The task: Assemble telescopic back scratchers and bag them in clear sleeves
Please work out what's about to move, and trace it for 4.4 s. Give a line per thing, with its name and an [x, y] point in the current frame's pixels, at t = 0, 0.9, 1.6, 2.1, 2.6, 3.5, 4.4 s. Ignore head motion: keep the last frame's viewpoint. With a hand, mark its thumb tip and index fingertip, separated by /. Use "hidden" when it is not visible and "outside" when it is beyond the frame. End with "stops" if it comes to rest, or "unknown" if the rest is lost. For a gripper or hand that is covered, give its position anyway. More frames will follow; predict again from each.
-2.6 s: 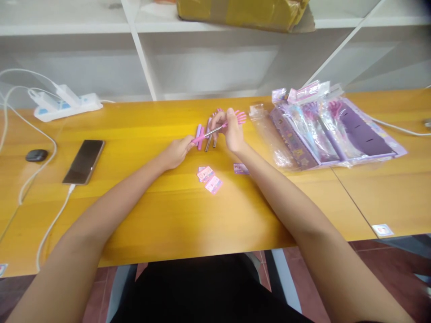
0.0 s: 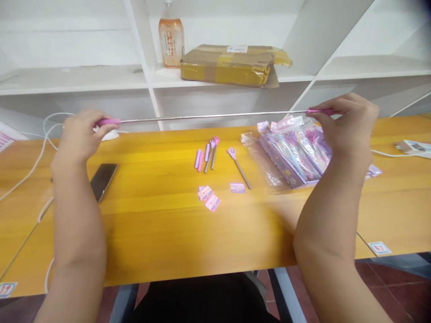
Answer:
pink telescopic back scratcher: [214, 116] [202, 119] [197, 125] [192, 149] [194, 149] [195, 140] [209, 127]
left hand: [113, 120]/[112, 125] [111, 127]/[115, 124] [141, 132]/[145, 128] [182, 150]/[180, 152] [182, 150]/[179, 152] [171, 142]/[167, 146] [136, 134]/[134, 135]
right hand: [308, 115]/[310, 109] [290, 113]/[290, 112] [248, 119]/[249, 123] [206, 149]/[207, 154] [208, 150]/[209, 151] [222, 137]/[224, 142] [280, 122]/[286, 123]

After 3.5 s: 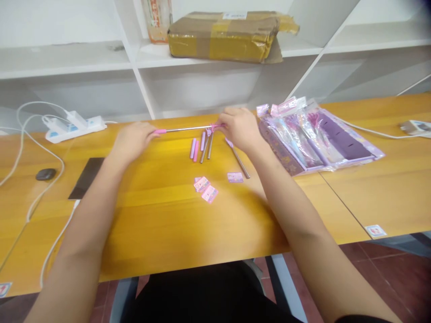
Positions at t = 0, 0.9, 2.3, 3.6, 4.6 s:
pink telescopic back scratcher: [187, 129] [203, 113] [190, 137] [197, 111] [215, 107]
left hand: [160, 132]/[158, 136] [121, 124]/[120, 126] [176, 140]/[176, 141] [131, 115]/[124, 121] [125, 122]/[131, 121]
right hand: [217, 124]/[220, 129] [280, 105]/[286, 106] [205, 132]/[205, 137] [263, 104]/[265, 107] [309, 94]/[309, 91]

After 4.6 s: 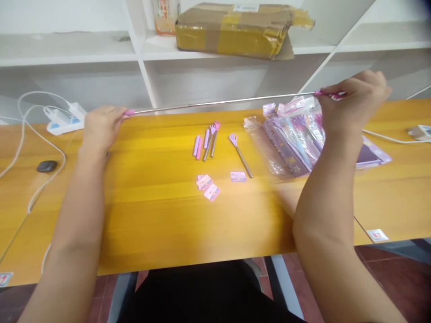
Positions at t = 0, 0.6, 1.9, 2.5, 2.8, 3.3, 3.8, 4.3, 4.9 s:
pink telescopic back scratcher: [222, 102] [197, 131] [185, 125] [200, 129] [204, 120] [229, 109] [197, 144] stops
clear plastic sleeve: [264, 148] [264, 148] [263, 148] [219, 119] [210, 122] [149, 67] [119, 77] [122, 91] [124, 92]
left hand: [129, 115]/[134, 114] [184, 136]/[181, 142] [176, 134]/[178, 130] [203, 142]/[198, 156] [206, 147]/[200, 155] [184, 122]/[184, 128] [157, 104]/[159, 114] stops
right hand: [319, 92]/[320, 90] [213, 126]/[210, 134] [263, 130]/[266, 126] [219, 102]/[225, 112] [212, 100]/[206, 116] [210, 111]/[214, 121] [204, 155]/[207, 156] [200, 157]/[201, 159] [203, 156]/[204, 155]

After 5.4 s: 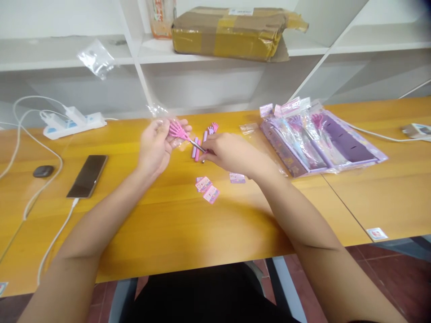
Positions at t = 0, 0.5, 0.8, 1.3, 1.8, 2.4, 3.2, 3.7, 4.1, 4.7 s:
pink telescopic back scratcher: [197, 145] [182, 134] [183, 131] [171, 128] [166, 122] [160, 112] [178, 112] [189, 129] [177, 178] [183, 189]
clear plastic sleeve: [131, 94] [104, 90] [103, 85] [128, 101] [142, 102] [154, 105] [171, 102] [187, 121] [177, 177] [185, 190]
left hand: [171, 114]/[173, 123] [151, 106]/[153, 113] [152, 107]/[155, 112] [169, 116]/[170, 123] [183, 123]/[183, 130] [190, 130]/[183, 130] [202, 151]/[196, 149] [197, 147]/[193, 140] [177, 134]/[173, 132] [185, 144]/[179, 139]
right hand: [201, 155]/[204, 158] [202, 150]/[207, 157] [203, 147]/[206, 148] [190, 153]/[193, 144] [190, 151]/[202, 141] [199, 136]/[205, 139] [191, 146]/[200, 139] [196, 168]/[197, 160] [193, 211]/[191, 206] [213, 183]/[213, 180]

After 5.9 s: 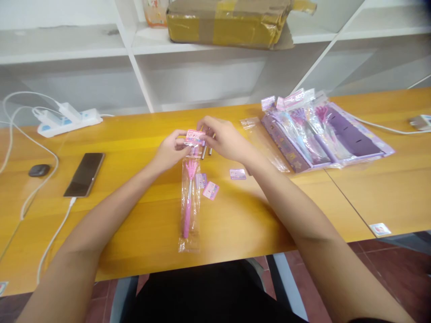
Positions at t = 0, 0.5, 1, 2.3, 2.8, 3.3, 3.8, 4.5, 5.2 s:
pink telescopic back scratcher: [189, 199] [189, 198] [189, 198] [192, 192] [195, 193] [192, 192] [191, 177] [334, 89] [327, 113]
clear plastic sleeve: [190, 197] [190, 197] [190, 197] [193, 191] [195, 191] [192, 191] [191, 172] [332, 80] [324, 107]
pink label card: [195, 135] [196, 133] [194, 140] [193, 143] [198, 143] [195, 143] [184, 129] [327, 44] [308, 74]
left hand: [196, 150]/[191, 137] [195, 151]/[192, 137] [195, 149]/[189, 137] [193, 152]/[190, 131] [198, 149]/[192, 137] [194, 148]/[189, 136] [190, 140]/[184, 133] [156, 126]/[161, 132] [188, 156]/[194, 151]
right hand: [204, 138]/[196, 132] [203, 136]/[196, 129] [200, 142]/[194, 138] [203, 134]/[194, 129] [196, 149]/[203, 151] [199, 148]/[203, 152] [187, 153]/[195, 149] [332, 96]/[328, 89] [280, 91]/[278, 93]

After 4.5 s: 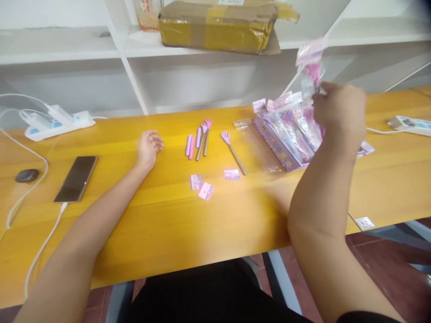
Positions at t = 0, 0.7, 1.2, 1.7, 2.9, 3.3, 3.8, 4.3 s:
pink telescopic back scratcher: [318, 94] [312, 116] [307, 137] stops
clear plastic sleeve: [315, 85] [310, 110] [304, 133] stops
pink label card: [310, 52] [294, 80] [282, 101] stops
lavender handle grip: [189, 145] [189, 145] [182, 150] [174, 138] [167, 133] [164, 133] [165, 139] [166, 141]
metal scratcher rod with lavender claw: [234, 153] [234, 153] [235, 153] [243, 115] [229, 110] [224, 112] [214, 125] [210, 129]
left hand: [151, 129]/[156, 134] [183, 158]/[190, 153] [178, 157]/[180, 153] [178, 144]/[179, 150] [177, 136]/[182, 138] [179, 135]/[184, 138] [184, 138]/[187, 143] [186, 140]/[188, 146]
right hand: [317, 99]/[313, 94] [269, 95]/[268, 97] [227, 147]/[236, 150] [248, 88]/[244, 108] [271, 73]/[242, 100] [242, 87]/[220, 102] [230, 102]/[206, 117] [226, 110]/[204, 123]

